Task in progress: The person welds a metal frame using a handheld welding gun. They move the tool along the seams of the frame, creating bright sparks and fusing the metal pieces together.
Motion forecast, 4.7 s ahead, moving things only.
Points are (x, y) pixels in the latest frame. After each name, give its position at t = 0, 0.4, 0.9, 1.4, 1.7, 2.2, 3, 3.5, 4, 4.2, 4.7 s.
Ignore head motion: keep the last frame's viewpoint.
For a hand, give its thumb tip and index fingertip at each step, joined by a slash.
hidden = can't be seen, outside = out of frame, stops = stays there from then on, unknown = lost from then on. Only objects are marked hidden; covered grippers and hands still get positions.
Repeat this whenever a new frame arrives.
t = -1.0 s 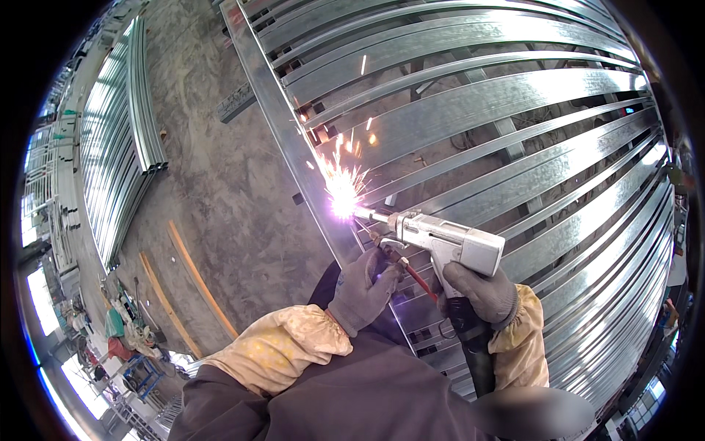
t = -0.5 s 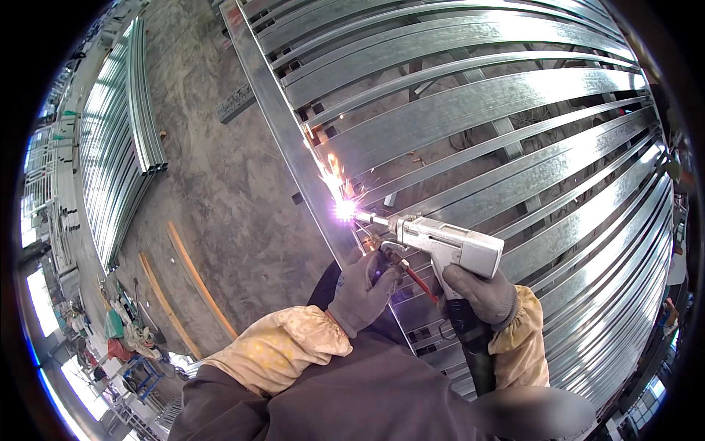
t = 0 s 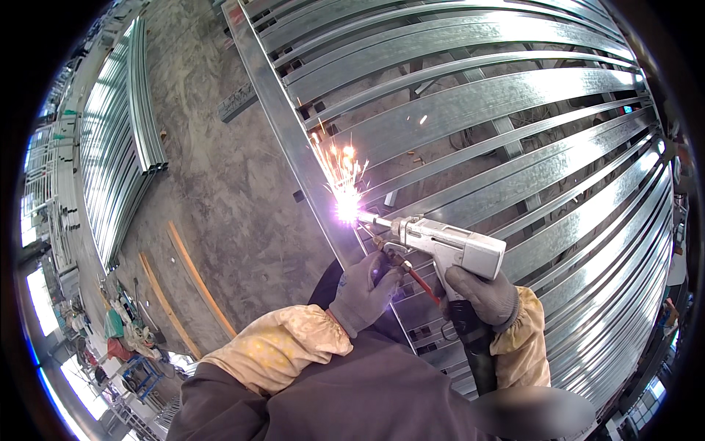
silver handheld welding gun: (448, 246) (454, 254) (454, 266) (452, 268) (453, 270) (453, 272) (455, 277) (455, 279) (456, 282) stops
left hand: (394, 271)/(398, 263) (402, 281)/(401, 275) (401, 288)/(402, 281) (404, 288)/(402, 280) (404, 288)/(402, 280) (403, 292)/(402, 280) (406, 295)/(403, 286) (406, 298)/(403, 288) (407, 301)/(405, 289) (407, 303)/(408, 289) (407, 307)/(407, 291)
right hand: (448, 272)/(437, 257) (457, 282)/(446, 266) (456, 294)/(444, 276) (453, 296)/(443, 280) (453, 297)/(444, 285) (454, 299)/(443, 283) (453, 303)/(444, 291) (454, 306)/(445, 290) (455, 310)/(444, 292) (456, 311)/(444, 295) (458, 311)/(446, 302)

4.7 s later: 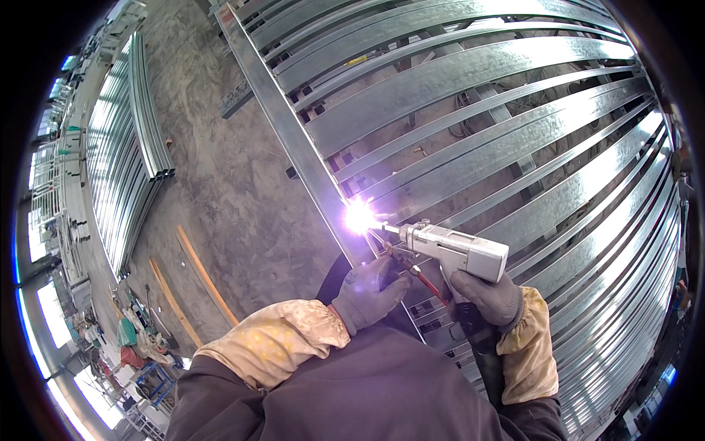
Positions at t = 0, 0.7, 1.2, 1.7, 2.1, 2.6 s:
silver handheld welding gun: (453, 250) (455, 255) (456, 258) (457, 261) (459, 264) (461, 276)
left hand: (404, 281)/(405, 266) (406, 286)/(406, 273) (408, 290)/(406, 277) (408, 293)/(407, 279) (410, 296)/(411, 282) (412, 306)/(416, 288)
right hand: (454, 276)/(442, 270) (457, 278)/(446, 274) (457, 282)/(444, 266) (457, 286)/(444, 267) (459, 289)/(446, 278) (462, 301)/(451, 287)

